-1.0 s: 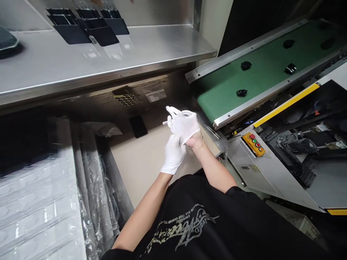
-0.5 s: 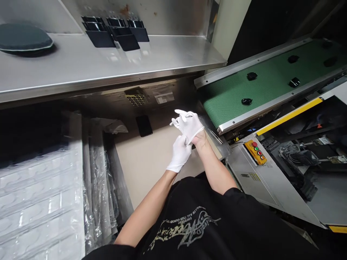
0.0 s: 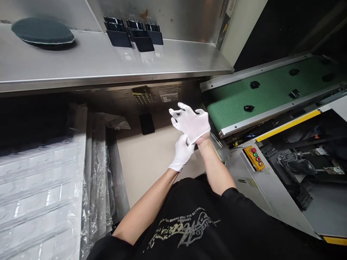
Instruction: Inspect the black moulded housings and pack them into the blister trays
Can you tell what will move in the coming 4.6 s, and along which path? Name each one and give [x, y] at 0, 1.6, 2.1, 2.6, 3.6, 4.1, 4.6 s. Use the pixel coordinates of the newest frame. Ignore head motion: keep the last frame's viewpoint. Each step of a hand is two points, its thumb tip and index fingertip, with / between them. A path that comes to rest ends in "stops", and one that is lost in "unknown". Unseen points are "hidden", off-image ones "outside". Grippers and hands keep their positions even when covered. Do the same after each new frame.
left hand: [191, 144]/[187, 145] [197, 149]/[199, 150] unknown
right hand: [196, 108]/[180, 113] [185, 118]/[190, 107] [188, 132]/[183, 124] [179, 144]/[177, 145] [208, 116]/[193, 109] [184, 147]/[174, 138] unknown

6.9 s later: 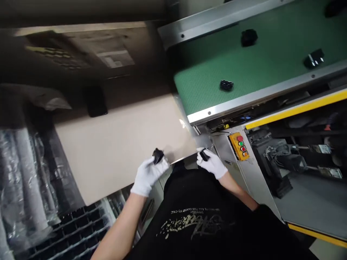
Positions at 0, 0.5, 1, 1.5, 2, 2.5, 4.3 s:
black moulded housing: [158, 155] [272, 152] [338, 150] [329, 149] hidden hidden hidden
black moulded housing: [204, 155] [286, 183] outside [342, 175] hidden hidden hidden
left hand: [161, 156]/[163, 153] [290, 160]/[279, 156] outside/[335, 155] [338, 161]/[330, 155] [344, 161]/[326, 156] [340, 162]/[330, 159] [133, 133]/[161, 134]
right hand: [202, 151]/[200, 151] [285, 171]/[280, 173] [341, 162]/[337, 166] [337, 166]/[334, 170] [345, 162]/[333, 166] [326, 160]/[320, 164] [195, 148]/[190, 147]

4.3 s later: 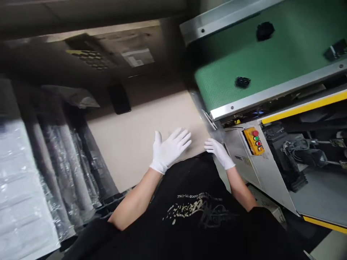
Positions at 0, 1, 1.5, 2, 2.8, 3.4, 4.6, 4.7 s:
black moulded housing: [265, 30] [265, 30] [265, 30] [265, 30] [259, 39] [206, 109] [153, 153] [156, 151]
black moulded housing: [242, 82] [242, 82] [242, 82] [242, 82] [260, 73] [239, 134] [179, 147] [180, 146]

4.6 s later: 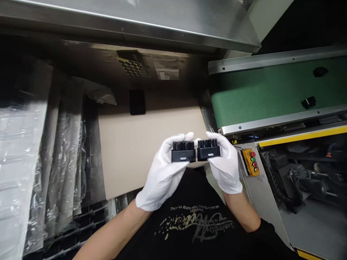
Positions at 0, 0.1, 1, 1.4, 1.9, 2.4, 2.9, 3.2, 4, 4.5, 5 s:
black moulded housing: [183, 152] [186, 151] [176, 157] [173, 160] [180, 150] [180, 152] [163, 154] [161, 158] [162, 162] [163, 162] [153, 168]
black moulded housing: [208, 149] [209, 149] [204, 154] [203, 153] [194, 150] [195, 150] [203, 149] [197, 154] [195, 158] [194, 159] [197, 159]
left hand: [192, 157]/[183, 137] [195, 157]/[185, 138] [188, 160]/[180, 141] [188, 159]/[179, 142] [186, 160]/[185, 131] [188, 158]/[186, 130] [180, 160]/[171, 132] [182, 164]/[171, 138] [183, 171]/[168, 139] [184, 166]/[165, 137] [175, 171]/[163, 144]
right hand: [206, 154]/[204, 135] [207, 154]/[207, 134] [197, 157]/[205, 138] [199, 153]/[204, 135] [193, 156]/[200, 134] [191, 157]/[199, 135] [193, 153]/[200, 134] [186, 159]/[194, 136] [186, 161]/[195, 138] [188, 161]/[197, 137] [187, 162]/[197, 140]

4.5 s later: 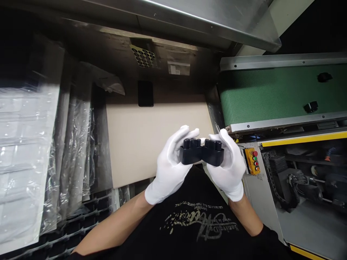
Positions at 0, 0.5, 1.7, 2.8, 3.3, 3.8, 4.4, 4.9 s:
black moulded housing: [191, 151] [187, 155] [190, 152] [176, 146] [176, 151] stops
black moulded housing: [213, 152] [216, 152] [204, 152] [205, 146] [200, 151] [200, 153] [196, 152] [196, 154]
left hand: [205, 158]/[187, 129] [201, 161]/[187, 135] [197, 154]/[193, 134] [182, 149]/[179, 133] [187, 157]/[177, 135] [187, 158]/[177, 136] [179, 151]/[183, 143] [187, 160]/[187, 143]
right hand: [205, 154]/[222, 130] [209, 154]/[217, 134] [199, 153]/[208, 135] [202, 147]/[204, 129] [198, 157]/[199, 135] [197, 157]/[201, 136] [198, 146]/[191, 142] [191, 165]/[190, 143]

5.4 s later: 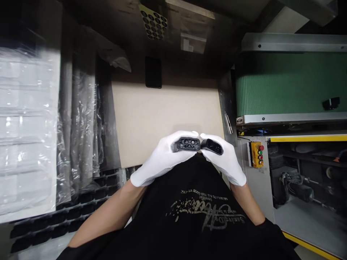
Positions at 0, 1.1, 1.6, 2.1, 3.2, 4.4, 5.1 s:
black moulded housing: [188, 144] [192, 150] [189, 150] [185, 150] [189, 151] [187, 147] [186, 125]
black moulded housing: [213, 147] [223, 139] [206, 133] hidden [204, 138] stops
left hand: [199, 152]/[198, 138] [204, 155]/[203, 144] [197, 154]/[200, 142] [195, 152]/[195, 141] [193, 147]/[207, 139] [198, 142]/[204, 128] [197, 130]/[198, 127]
right hand: [199, 150]/[198, 138] [210, 140]/[212, 133] [198, 133]/[198, 138] [211, 141]/[210, 138] [204, 167]/[182, 165] [218, 158]/[231, 166] [233, 146]/[217, 130]

